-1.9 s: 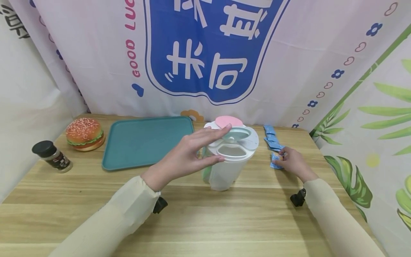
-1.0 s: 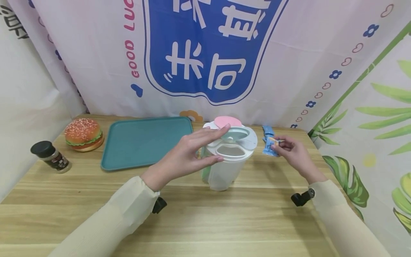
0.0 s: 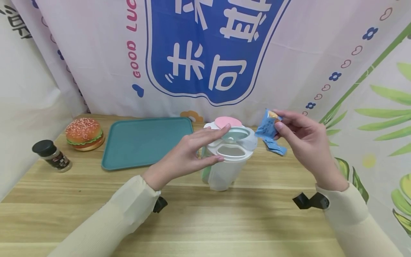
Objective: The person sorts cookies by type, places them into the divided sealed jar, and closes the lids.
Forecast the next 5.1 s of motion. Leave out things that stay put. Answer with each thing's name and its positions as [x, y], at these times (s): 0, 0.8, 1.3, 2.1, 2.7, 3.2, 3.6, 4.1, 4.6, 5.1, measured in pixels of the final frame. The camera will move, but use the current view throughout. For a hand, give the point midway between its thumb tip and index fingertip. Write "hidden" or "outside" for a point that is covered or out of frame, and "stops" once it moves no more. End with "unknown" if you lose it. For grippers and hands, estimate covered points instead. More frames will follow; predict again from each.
blue cookie packet: [268, 126] [234, 147] [229, 153] hidden hidden [228, 152] stops
right hand: [269, 122] [235, 146] [231, 155] [228, 158] [227, 158] [238, 154] [266, 143] [276, 143] [274, 146] [270, 149]

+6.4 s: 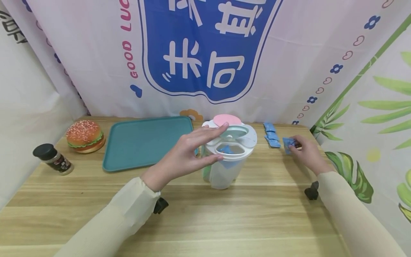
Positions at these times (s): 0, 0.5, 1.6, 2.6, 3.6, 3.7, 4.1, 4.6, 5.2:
blue cookie packet: [289, 145] [279, 135] [251, 127] [228, 149] hidden hidden hidden hidden hidden
right hand: [283, 143] [273, 135] [253, 123] [228, 151] [225, 154] [225, 154] [226, 154] [267, 127] [270, 136]

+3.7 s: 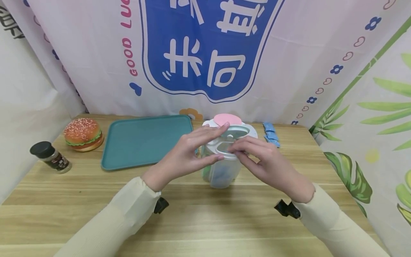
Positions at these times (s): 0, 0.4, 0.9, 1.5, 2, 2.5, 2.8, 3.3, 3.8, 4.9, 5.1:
blue cookie packet: [274, 143] [274, 143] [274, 143] [274, 143] [271, 142] [270, 140] [269, 141] [272, 142] [280, 142] [280, 135] [279, 131]
right hand: [226, 154] [227, 154] [268, 126] [270, 136] [267, 139] [262, 139] [263, 138] [264, 142] [270, 142] [273, 134] [272, 130]

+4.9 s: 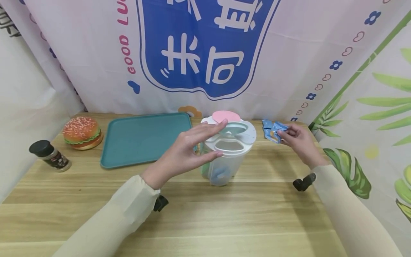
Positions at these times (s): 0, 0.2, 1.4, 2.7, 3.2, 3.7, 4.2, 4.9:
blue cookie packet: [278, 131] [277, 128] [252, 128] hidden hidden hidden hidden hidden
right hand: [271, 131] [271, 127] [248, 129] [230, 152] [229, 151] [230, 151] [252, 134] [265, 133]

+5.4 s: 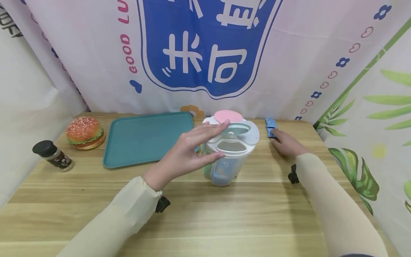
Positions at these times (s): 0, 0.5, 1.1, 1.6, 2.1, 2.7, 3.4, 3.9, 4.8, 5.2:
blue cookie packet: [271, 133] [275, 135] [275, 139] [279, 141] [284, 144] [283, 145] [293, 129] [289, 147] [247, 156] hidden
right hand: [265, 134] [265, 139] [267, 139] [271, 139] [272, 141] [271, 137] [277, 121] [260, 127] [231, 146] [229, 152]

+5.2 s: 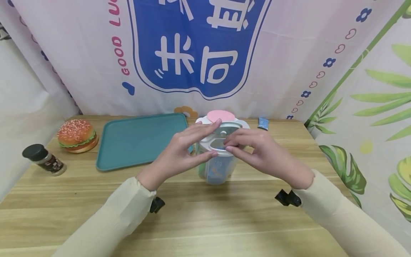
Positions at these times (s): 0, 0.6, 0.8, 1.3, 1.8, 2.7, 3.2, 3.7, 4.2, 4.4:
blue cookie packet: [263, 124] [263, 124] [263, 124] [263, 124] [263, 124] [263, 122] [263, 128] [262, 133] stops
right hand: [221, 150] [222, 151] [239, 134] [264, 121] [257, 129] [253, 131] [257, 139] [258, 139] [257, 132] [255, 134]

